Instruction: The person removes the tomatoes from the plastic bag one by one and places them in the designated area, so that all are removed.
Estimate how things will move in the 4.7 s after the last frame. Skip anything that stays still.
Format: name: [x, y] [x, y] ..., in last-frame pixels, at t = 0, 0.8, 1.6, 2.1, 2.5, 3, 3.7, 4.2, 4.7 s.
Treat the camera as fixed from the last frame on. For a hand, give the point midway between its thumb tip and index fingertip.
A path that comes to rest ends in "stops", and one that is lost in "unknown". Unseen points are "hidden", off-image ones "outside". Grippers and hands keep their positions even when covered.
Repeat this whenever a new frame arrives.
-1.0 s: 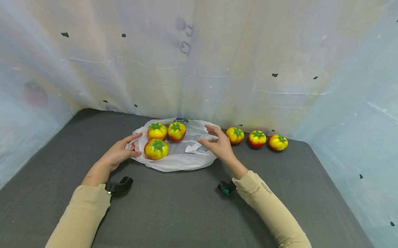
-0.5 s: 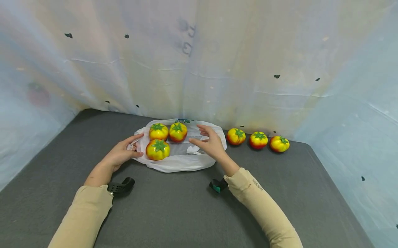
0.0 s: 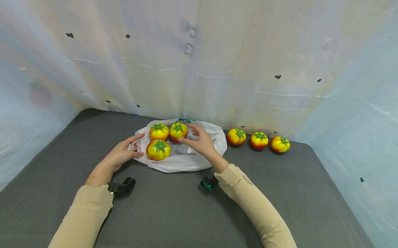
yellow-red tomato: [178, 132] [178, 132] [179, 131] [182, 130] [188, 130] [200, 135] [211, 142] [217, 145] [227, 147]
right hand: [181, 132] [176, 129] [176, 129] [180, 128] [187, 128] [199, 133] [209, 140] [217, 144] [226, 145]

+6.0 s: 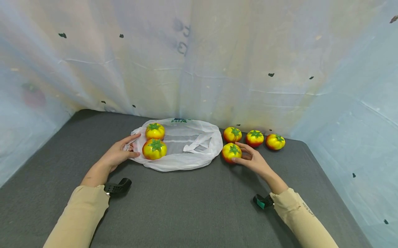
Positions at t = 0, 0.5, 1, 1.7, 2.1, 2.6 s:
right hand: [232, 151] [234, 150] [237, 146] [231, 136] [220, 133] [205, 134]

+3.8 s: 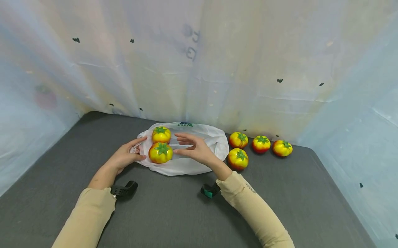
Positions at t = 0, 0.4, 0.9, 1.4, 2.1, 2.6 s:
yellow-red tomato: [160, 153] [160, 153] [160, 153] [160, 153] [172, 150] [186, 147]
right hand: [172, 143] [165, 145] [158, 151] [157, 152] [169, 148] [184, 146]

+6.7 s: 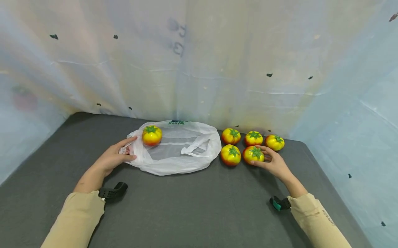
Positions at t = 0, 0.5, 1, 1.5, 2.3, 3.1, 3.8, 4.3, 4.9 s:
right hand: [252, 154] [254, 154] [259, 150] [259, 144] [242, 135] [221, 132] [204, 134] [194, 135] [180, 133]

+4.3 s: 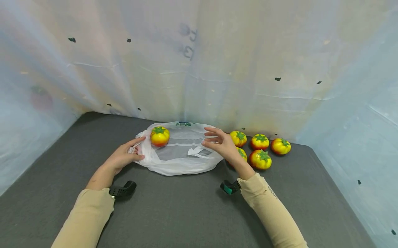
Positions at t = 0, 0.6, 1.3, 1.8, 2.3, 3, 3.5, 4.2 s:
right hand: [201, 136] [187, 134] [173, 131] [163, 132] [159, 131] [154, 134] [155, 136] [159, 139]

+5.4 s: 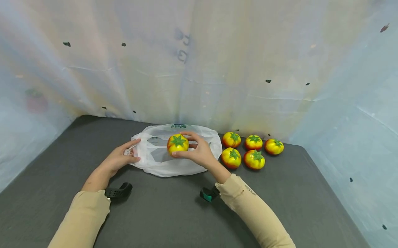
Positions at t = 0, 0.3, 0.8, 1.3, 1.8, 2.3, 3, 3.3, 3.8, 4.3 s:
yellow-red tomato: [177, 145] [185, 145] [197, 146] [207, 146] [216, 145] [225, 144] [241, 141] [248, 140] [260, 139] [271, 142]
right hand: [174, 144] [182, 143] [193, 144] [204, 144] [212, 144] [222, 141] [238, 139] [246, 137] [259, 135] [270, 138]

